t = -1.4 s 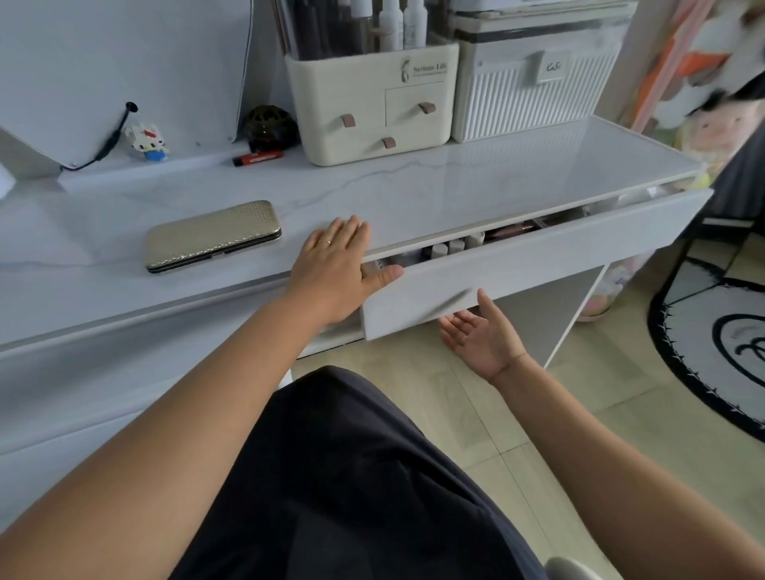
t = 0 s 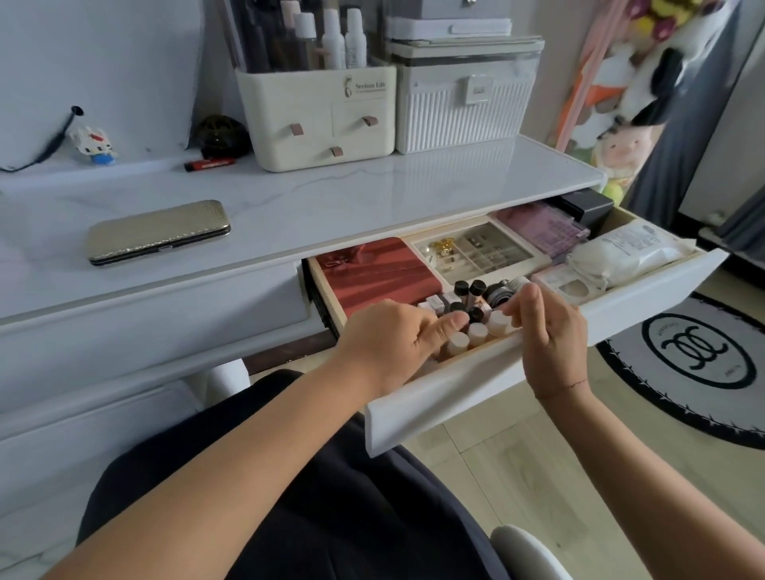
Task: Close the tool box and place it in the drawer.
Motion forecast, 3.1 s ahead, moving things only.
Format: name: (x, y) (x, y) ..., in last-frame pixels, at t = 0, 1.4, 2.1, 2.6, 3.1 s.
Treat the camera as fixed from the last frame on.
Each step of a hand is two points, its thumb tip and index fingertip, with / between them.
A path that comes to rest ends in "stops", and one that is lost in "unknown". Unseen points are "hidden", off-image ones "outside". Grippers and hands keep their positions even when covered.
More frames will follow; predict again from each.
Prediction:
gold textured manicure tool case: (158, 232) (486, 222) (479, 235) (484, 236) hidden
white-fronted wooden drawer: (544, 323) (537, 318) (537, 318) (538, 322) (489, 252)
left hand: (464, 312)/(424, 348) (475, 203)/(441, 224) (488, 220)/(443, 226) (500, 361)/(473, 263) (367, 262)/(335, 212)
right hand: (532, 279)/(506, 317) (528, 199)/(517, 212) (512, 222)/(506, 216) (505, 341)/(506, 243) (428, 245)/(458, 196)

